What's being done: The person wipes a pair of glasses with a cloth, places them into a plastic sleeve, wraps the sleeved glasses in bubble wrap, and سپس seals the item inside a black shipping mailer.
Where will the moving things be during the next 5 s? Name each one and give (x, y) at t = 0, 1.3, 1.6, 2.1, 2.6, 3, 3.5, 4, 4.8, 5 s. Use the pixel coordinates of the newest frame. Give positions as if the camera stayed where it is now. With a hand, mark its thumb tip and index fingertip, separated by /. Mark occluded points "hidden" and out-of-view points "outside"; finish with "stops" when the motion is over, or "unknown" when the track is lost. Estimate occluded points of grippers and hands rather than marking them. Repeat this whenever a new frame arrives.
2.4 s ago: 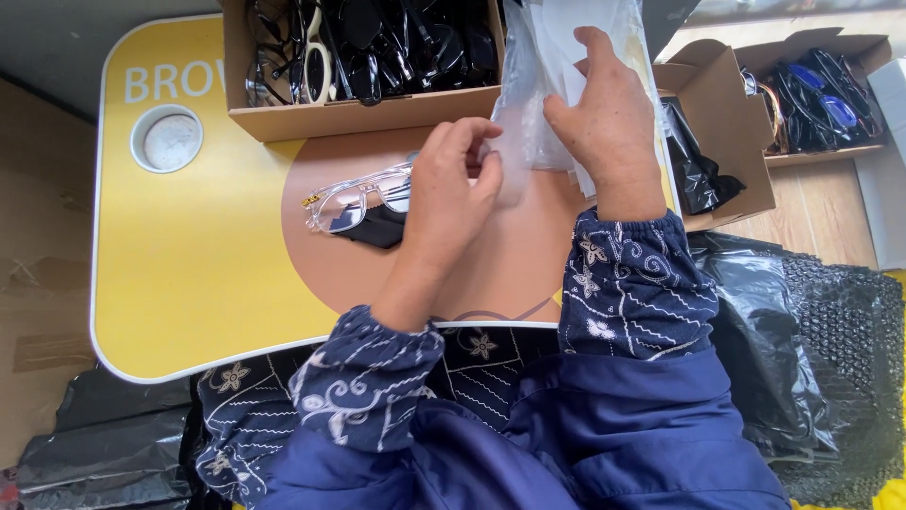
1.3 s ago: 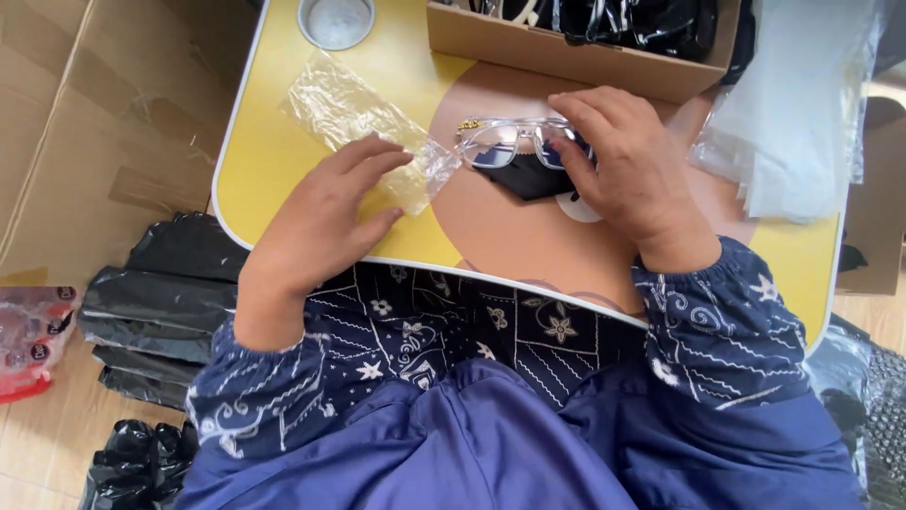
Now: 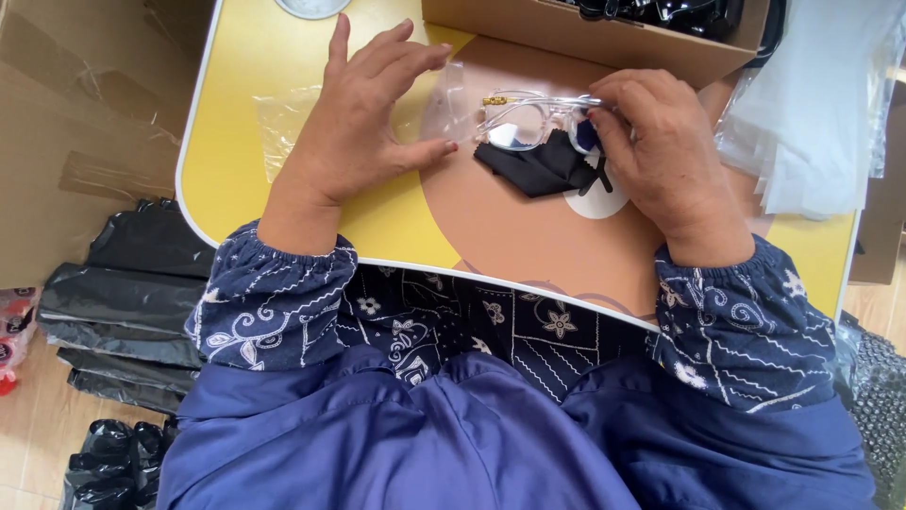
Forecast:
clear-framed glasses: (545, 122) (511, 145) (503, 140) (475, 139) (470, 144) (366, 136) (370, 141) (437, 129) (486, 176) (512, 200)
clear plastic sleeve: (361, 125) (405, 137) (405, 138) (399, 136) (409, 136) (419, 141) (430, 145) (437, 129) (490, 155) (515, 184)
black cleaning cloth: (541, 166) (541, 166) (541, 166) (541, 166) (547, 166) (551, 173) (552, 171) (552, 165) (617, 152) (617, 152)
left hand: (450, 147)/(448, 56) (490, 174)/(504, 83) (488, 171)/(503, 83) (489, 172)/(502, 82) (498, 178)/(520, 94) (519, 179)/(543, 88) (532, 179)/(554, 88) (470, 100)/(471, 52) (496, 115)/(501, 69) (534, 119)/(514, 91)
right hand: (596, 108)/(597, 104) (564, 158)/(560, 97) (577, 142)/(571, 100) (559, 149)/(559, 99) (538, 173)/(528, 107) (526, 186)/(525, 117) (531, 182)/(531, 128) (520, 178)/(532, 158) (563, 124)/(569, 119) (586, 107)/(588, 110)

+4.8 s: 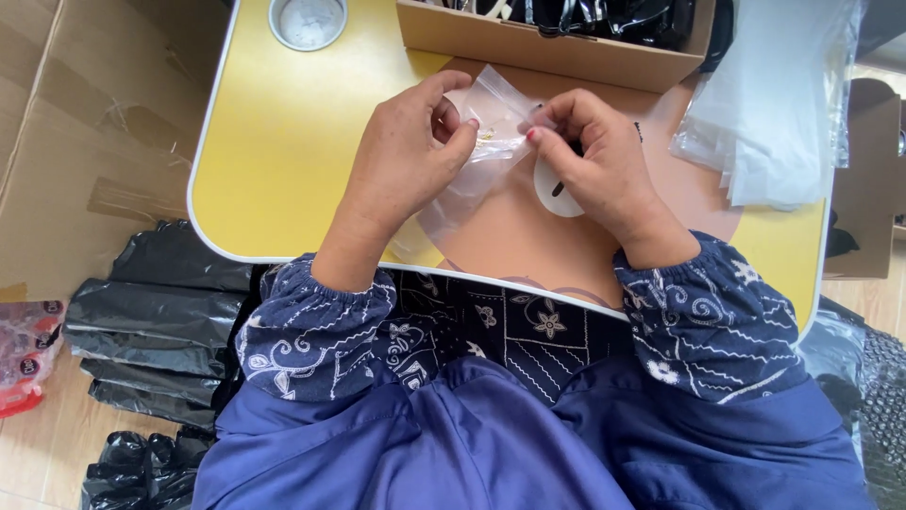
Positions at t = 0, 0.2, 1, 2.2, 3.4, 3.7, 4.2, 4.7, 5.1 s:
clear-framed glasses: (464, 181) (488, 203) (505, 213) (514, 210) (528, 163) (484, 127) (472, 135) (444, 132) (444, 132)
clear plastic sleeve: (467, 163) (491, 188) (508, 197) (520, 190) (538, 154) (495, 125) (480, 133) (448, 126) (448, 126)
left hand: (469, 126)/(473, 86) (501, 128)/(486, 104) (497, 109)/(494, 115) (516, 122)/(520, 114) (487, 202)/(509, 105) (429, 156)/(451, 91) (432, 177)/(426, 139) (465, 179)/(460, 148) (750, 349)/(794, 358)
right hand: (532, 132)/(538, 127) (552, 116)/(554, 118) (559, 109)/(560, 120) (554, 107)/(557, 117) (616, 73)/(613, 74) (611, 100)/(603, 95) (578, 154)/(558, 150) (607, 143)/(587, 129) (847, 337)/(848, 324)

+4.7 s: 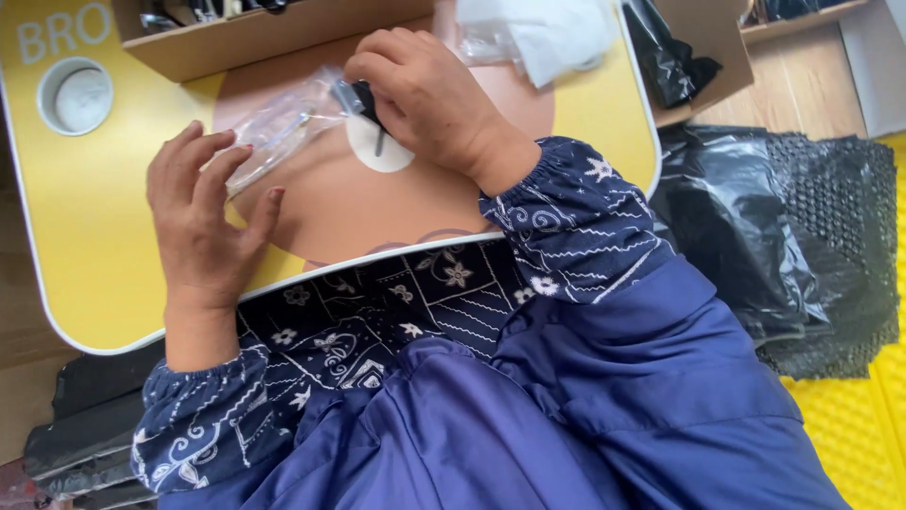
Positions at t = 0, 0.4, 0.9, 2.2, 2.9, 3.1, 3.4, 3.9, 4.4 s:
clear-framed glasses: (279, 137) (279, 137) (279, 137) (279, 137) (279, 137) (275, 141) (270, 144) (323, 89) (226, 136)
clear plastic sleeve: (286, 132) (286, 132) (286, 132) (286, 132) (286, 132) (286, 132) (276, 139) (331, 87) (234, 134)
black bubble wrap sheet: (838, 248) (838, 248) (838, 248) outside (401, 146) (229, 220) (204, 241) (215, 229) (279, 224)
left hand: (274, 181)/(246, 155) (581, 213)/(608, 203) (749, 279)/(783, 247) (851, 221)/(826, 123) (340, 151)/(319, 110) (155, 219)/(132, 194) (116, 261)/(94, 224) (125, 254)/(105, 202) (170, 216)/(136, 160)
right hand: (386, 85)/(353, 81) (647, 161)/(634, 150) (862, 219)/(886, 205) outside (494, 109)/(483, 50) (328, 143)/(294, 97) (296, 133)/(238, 112) (370, 78)/(327, 60) (275, 126)/(229, 101)

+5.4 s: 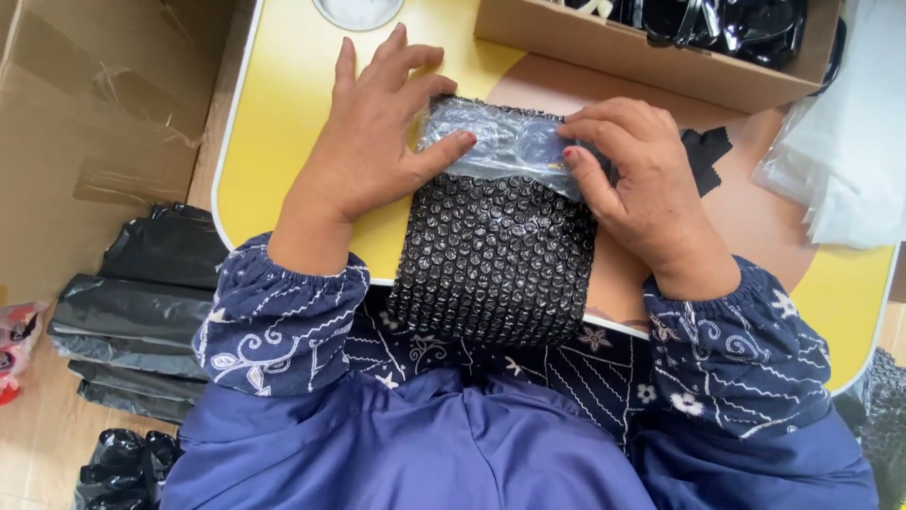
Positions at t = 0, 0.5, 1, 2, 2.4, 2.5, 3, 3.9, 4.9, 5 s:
black bubble wrap sheet: (495, 234) (497, 238) (496, 236) (502, 233) (503, 235) (499, 234) (495, 235) (490, 226) (501, 188) (503, 186)
left hand: (469, 139)/(451, 93) (468, 142)/(446, 110) (459, 137)/(445, 105) (453, 128)/(442, 84) (456, 136)/(456, 89) (457, 138)/(458, 87) (458, 143)/(464, 74) (452, 137)/(471, 95) (473, 162)/(460, 141) (478, 160)/(459, 145)
right hand: (569, 150)/(561, 138) (566, 151)/(559, 137) (565, 151)/(559, 135) (571, 159)/(568, 103) (568, 160)/(574, 98) (565, 163)/(577, 95) (557, 175)/(578, 131) (578, 158)/(588, 115) (575, 161)/(561, 158) (555, 179)/(558, 161)

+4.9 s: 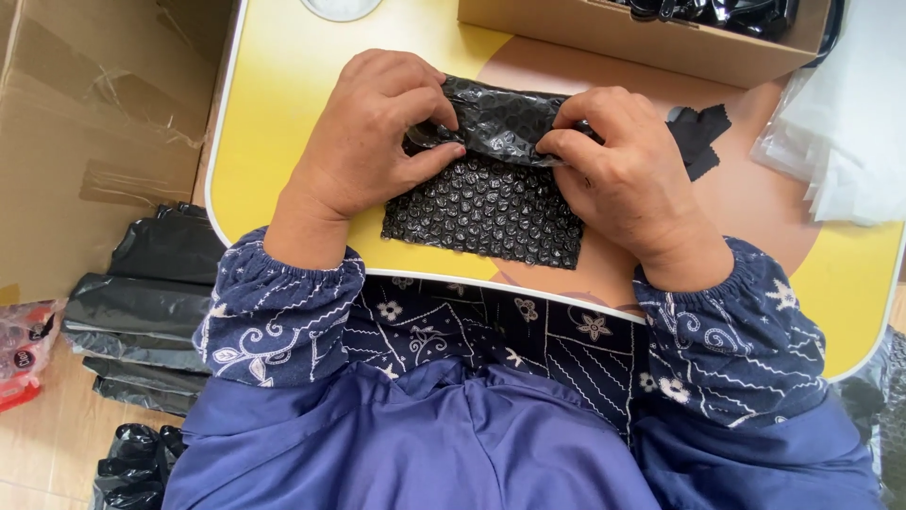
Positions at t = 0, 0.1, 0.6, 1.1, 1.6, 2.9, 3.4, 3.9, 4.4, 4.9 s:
black bubble wrap sheet: (488, 173) (490, 171) (495, 168) (495, 166) (498, 165) (486, 182) (488, 205) (490, 204) (499, 130) (501, 125)
left hand: (460, 148)/(444, 127) (463, 145)/(443, 130) (433, 113)/(435, 99) (421, 126)/(437, 112) (425, 143)/(446, 80) (409, 173)/(427, 149) (430, 205)/(420, 203) (432, 227)/(415, 157) (424, 151)/(371, 62) (431, 146)/(401, 88)
right hand: (563, 143)/(547, 140) (543, 162)/(544, 143) (557, 139)/(546, 139) (553, 135)/(549, 138) (561, 146)/(564, 73) (559, 167)/(548, 155) (543, 223)/(535, 212) (545, 238)/(559, 134) (565, 142)/(597, 71) (572, 128)/(586, 71)

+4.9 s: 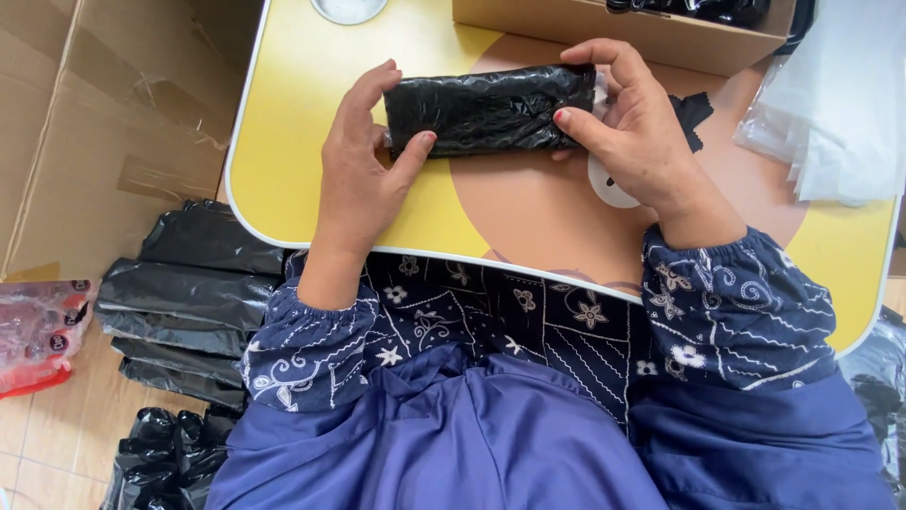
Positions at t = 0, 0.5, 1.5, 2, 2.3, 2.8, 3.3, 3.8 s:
black bubble wrap sheet: (490, 112) (488, 109) (476, 101) (473, 118) (476, 151) (478, 158) (482, 111) (486, 115)
left hand: (426, 132)/(398, 78) (430, 134)/(412, 82) (405, 149)/(423, 106) (407, 124)/(409, 116) (387, 119)/(397, 121) (399, 123)/(407, 105) (417, 125)/(417, 125) (445, 158)/(426, 160)
right hand: (556, 115)/(566, 61) (562, 120)/(562, 52) (534, 133)/(533, 107) (530, 129)/(534, 102) (542, 130)/(533, 126) (544, 128)/(535, 130) (552, 95)/(537, 98) (554, 133)/(534, 134)

